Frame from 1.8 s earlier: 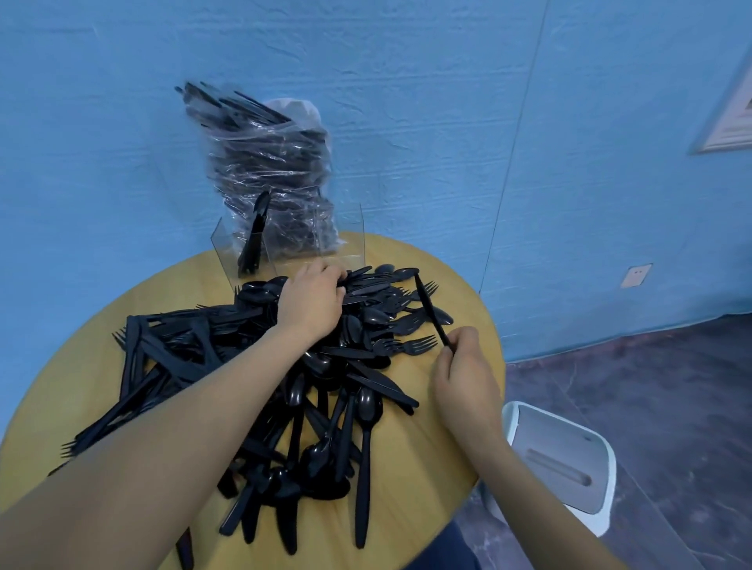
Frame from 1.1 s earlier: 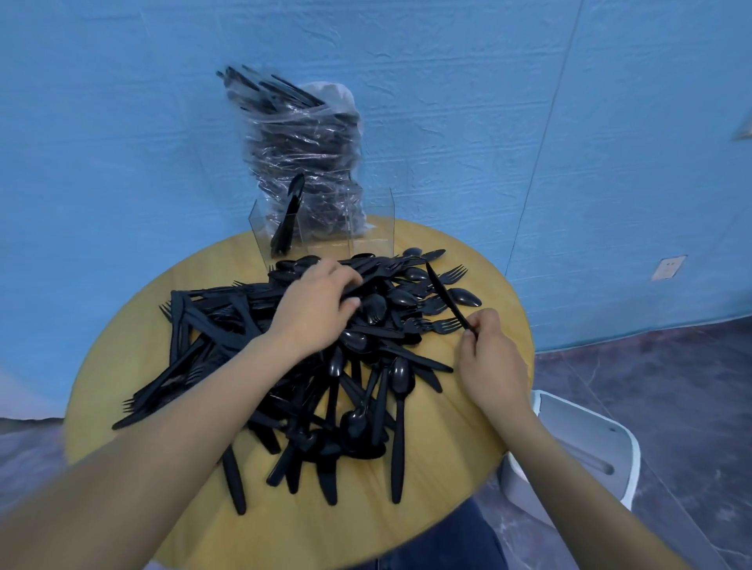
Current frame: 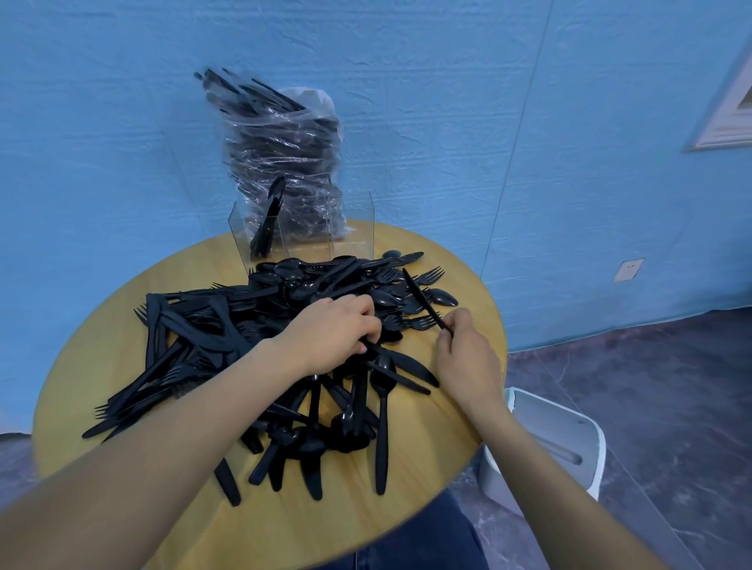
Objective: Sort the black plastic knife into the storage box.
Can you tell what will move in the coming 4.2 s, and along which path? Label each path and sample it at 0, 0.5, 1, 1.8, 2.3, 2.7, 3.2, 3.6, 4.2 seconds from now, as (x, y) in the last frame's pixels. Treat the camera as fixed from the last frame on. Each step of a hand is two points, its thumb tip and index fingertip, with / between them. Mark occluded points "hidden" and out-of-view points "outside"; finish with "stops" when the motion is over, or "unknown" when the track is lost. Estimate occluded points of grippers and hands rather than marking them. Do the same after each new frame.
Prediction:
bunch of black plastic knives: (431, 311) (443, 292) (342, 263) (276, 314) (202, 333) (203, 336) (203, 337) (203, 335) (208, 342)
black plastic knife: (388, 355) (372, 275) (340, 263) hidden hidden hidden hidden hidden hidden
black plastic spoon: (383, 417) (383, 417) (383, 417) (383, 417) (386, 421) (396, 391) (393, 357) (393, 357) hidden
black plastic spoon: hidden hidden hidden hidden (325, 421) (325, 421) (316, 416) (309, 411) (297, 403)
left hand: (374, 340)/(382, 331) (351, 284)/(358, 291) (347, 289)/(361, 272) (265, 339)/(287, 311) (190, 375)/(198, 334) (192, 376)/(197, 339) (191, 376)/(198, 339) (189, 377)/(194, 338) (194, 378)/(200, 340)
right hand: (447, 327)/(443, 322) (458, 315)/(450, 313) (355, 309)/(354, 266) (299, 302)/(302, 272) (357, 382)/(363, 347) (384, 339)/(382, 319) (292, 398)/(291, 374) (330, 380)/(315, 374) (325, 406)/(321, 398)

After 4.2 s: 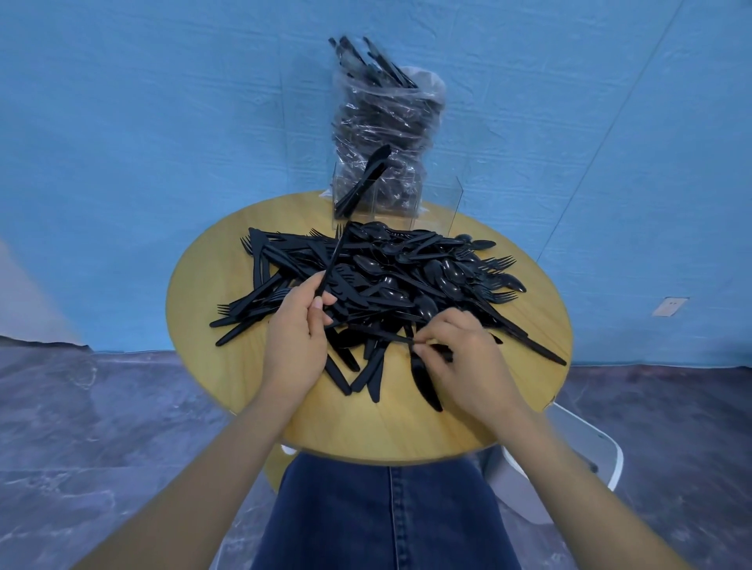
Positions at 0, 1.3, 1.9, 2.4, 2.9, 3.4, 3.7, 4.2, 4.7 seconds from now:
bunch of black plastic knives: (328, 270) (347, 279) (381, 313) (377, 259) (425, 248) (414, 260) (407, 277) (376, 301) (378, 316)
black plastic knife: (417, 364) (421, 392) (428, 414) (456, 294) (427, 277) (427, 286) (408, 286) hidden hidden
black plastic knife: (376, 370) (376, 370) (376, 370) (376, 370) (376, 370) (376, 370) (376, 370) (376, 370) (419, 357)
black plastic spoon: (394, 337) (425, 347) stops
left hand: (314, 297)/(320, 267) (330, 303)/(341, 272) (361, 339)/(377, 307) (358, 283)/(373, 256) (414, 271)/(430, 234) (403, 285)/(420, 260) (396, 292)/(414, 263) (364, 327)/(370, 298) (370, 333)/(371, 304)
right hand: (417, 345)/(414, 338) (407, 474)/(387, 403) (423, 451)/(408, 436) (465, 251)/(466, 256) (447, 209)/(451, 218) (458, 216)/(462, 233) (433, 211)/(423, 231) (395, 333)/(405, 336) (440, 370)/(447, 380)

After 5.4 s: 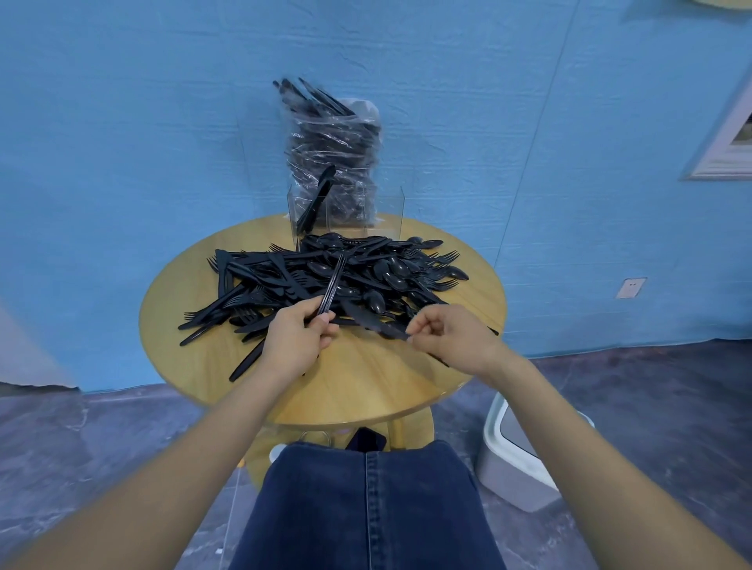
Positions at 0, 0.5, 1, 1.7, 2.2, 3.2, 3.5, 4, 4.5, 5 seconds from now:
bunch of black plastic knives: (329, 296) (336, 300) (328, 302) (326, 304) (325, 307) (329, 308) (330, 309) (324, 304) (324, 282) (310, 277)
black plastic knife: (394, 333) (348, 302) hidden hidden hidden hidden hidden hidden hidden hidden
black plastic knife: hidden hidden hidden (374, 309) (376, 313) (392, 316) (395, 314) (391, 276) (389, 263) (327, 290)
left hand: (321, 313)/(325, 292) (336, 307)/(353, 296) (330, 313)/(335, 293) (331, 314)/(338, 299) (332, 313)/(340, 299) (337, 315)/(343, 302) (337, 315)/(344, 302) (325, 313)/(332, 296) (327, 284)/(334, 278) (314, 276)/(324, 272)
right hand: (405, 341)/(406, 339) (343, 316)/(349, 310) (383, 304)/(372, 293) (391, 309)/(376, 294) (360, 310)/(359, 318) (396, 334)/(406, 333) (397, 331)/(409, 329) (396, 273)/(393, 268) (387, 262)/(385, 249) (340, 299)/(327, 296)

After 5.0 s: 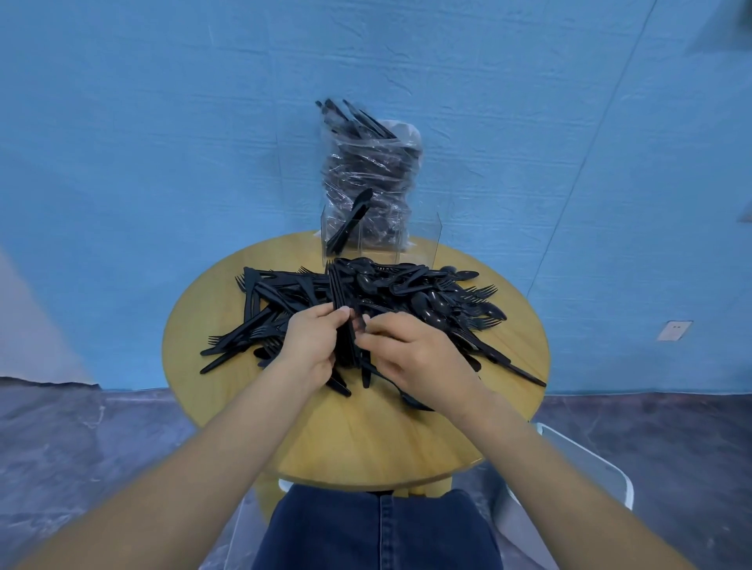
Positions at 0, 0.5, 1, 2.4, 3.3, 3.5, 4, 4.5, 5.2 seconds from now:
bunch of black plastic knives: (342, 311) (339, 284) (335, 289) (251, 305) (247, 321) (247, 320) (247, 319) (256, 313) (354, 246)
black plastic knife: (360, 329) (351, 299) (347, 298) hidden hidden hidden hidden hidden hidden
black plastic knife: hidden hidden hidden hidden hidden hidden (339, 318) (347, 299) (385, 241)
black plastic knife: hidden hidden hidden hidden (309, 302) (309, 302) (316, 303) (369, 284) (398, 257)
left hand: (346, 311)/(357, 307) (343, 287)/(357, 281) (337, 291)/(353, 288) (253, 311)/(265, 302) (247, 329)/(255, 309) (247, 330)/(256, 311) (250, 330)/(254, 310) (255, 328)/(259, 308) (353, 262)/(361, 234)
right hand: (375, 342)/(360, 336) (367, 334)/(355, 321) (358, 312)/(356, 301) (311, 302)/(308, 270) (342, 348)/(332, 338) (327, 376)/(321, 366) (334, 316)/(347, 304) (382, 280)/(373, 285) (422, 223)/(412, 244)

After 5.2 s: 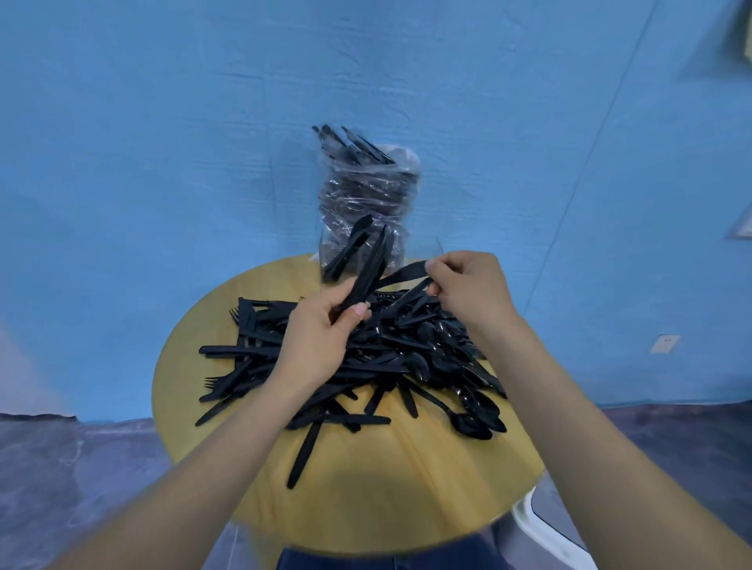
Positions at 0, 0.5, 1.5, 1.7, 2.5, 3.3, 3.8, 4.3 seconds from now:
bunch of black plastic knives: (362, 286) (401, 304) (350, 280) (357, 276) (358, 245) (368, 197) (346, 246) (347, 248)
black plastic knife: (394, 279) (411, 319) hidden hidden hidden hidden hidden hidden
black plastic knife: (409, 296) (415, 224) (431, 279) (433, 309) (365, 236) hidden hidden hidden
left hand: (361, 302)/(368, 272) (401, 316)/(417, 306) (349, 289)/(360, 280) (357, 285)/(368, 271) (360, 247)/(370, 233) (340, 225)/(337, 211) (334, 241)/(335, 237) (320, 283)/(324, 268)
right hand: (431, 260)/(421, 281) (464, 246)/(450, 244) (491, 256)/(487, 255) (471, 254)/(469, 256) (372, 199)/(377, 215) (386, 156)/(393, 163) (345, 209)/(359, 225) (373, 264)/(366, 266)

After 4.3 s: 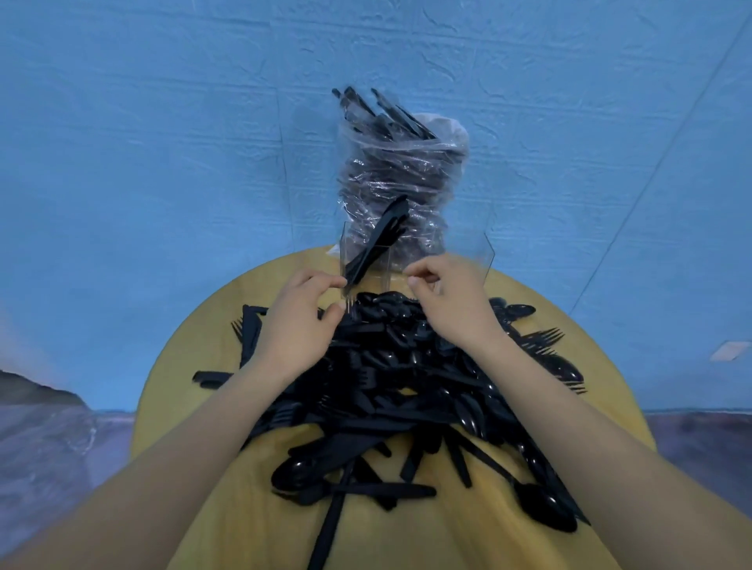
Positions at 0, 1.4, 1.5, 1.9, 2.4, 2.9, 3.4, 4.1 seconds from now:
black plastic knife: hidden hidden hidden (377, 411) (399, 422) (422, 383) (416, 359) (383, 381)
black plastic knife: hidden (354, 446) (354, 446) (337, 441) (322, 438) (327, 427) (309, 387) (361, 395)
black plastic fork: (364, 489) (364, 489) (364, 489) (364, 489) (355, 474) (355, 530) stops
left hand: (342, 297)/(348, 277) (316, 450)/(315, 412) (319, 450)/(318, 413) (318, 446)/(316, 400) (316, 434)/(311, 407) (313, 426)/(321, 423) (307, 381)/(298, 354) (355, 383)/(383, 372)
right hand: (411, 274)/(401, 275) (423, 396)/(414, 376) (437, 390)/(430, 369) (395, 430)/(389, 417) (407, 430)/(390, 412) (409, 388)/(412, 376) (393, 377)/(395, 378) (360, 443)/(376, 432)

